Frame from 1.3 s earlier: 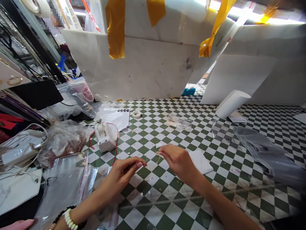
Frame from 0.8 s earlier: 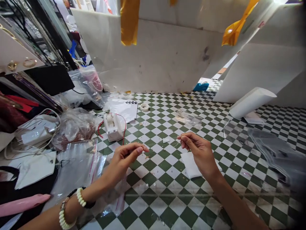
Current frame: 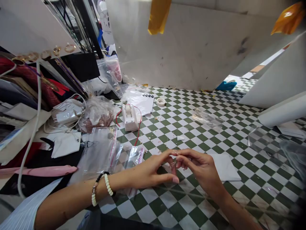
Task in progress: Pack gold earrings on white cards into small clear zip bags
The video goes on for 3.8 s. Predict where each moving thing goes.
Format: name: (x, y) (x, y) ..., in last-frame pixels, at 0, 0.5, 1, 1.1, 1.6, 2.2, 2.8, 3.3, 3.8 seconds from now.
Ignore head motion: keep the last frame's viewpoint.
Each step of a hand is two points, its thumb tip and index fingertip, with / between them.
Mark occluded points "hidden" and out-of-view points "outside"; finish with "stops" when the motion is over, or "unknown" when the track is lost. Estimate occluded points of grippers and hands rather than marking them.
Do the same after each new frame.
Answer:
thin gold chain with small white tag: (174, 161) (175, 148) (179, 149) (174, 144) (187, 133) (197, 134) (189, 132) (183, 134) (153, 145)
left hand: (179, 177)/(184, 160) (170, 149)/(165, 160) (167, 150)/(174, 156) (161, 139)/(165, 149) (152, 128)/(152, 135) (155, 129)/(155, 136) stops
right hand: (178, 155)/(173, 155) (189, 144)/(185, 145) (192, 145)/(187, 140) (191, 147)/(187, 141) (240, 136)/(243, 135) (261, 130)/(264, 131) (236, 131)/(241, 127) (221, 133)/(225, 130) (220, 131)/(224, 125)

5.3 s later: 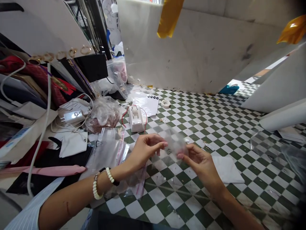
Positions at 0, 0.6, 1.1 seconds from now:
small clear plastic bag: (172, 144) (178, 137) (183, 141)
left hand: (169, 141)/(166, 146) (166, 135)/(165, 136) (168, 140)/(169, 139)
right hand: (178, 157)/(179, 148) (190, 142)/(187, 142) (198, 141)/(190, 137)

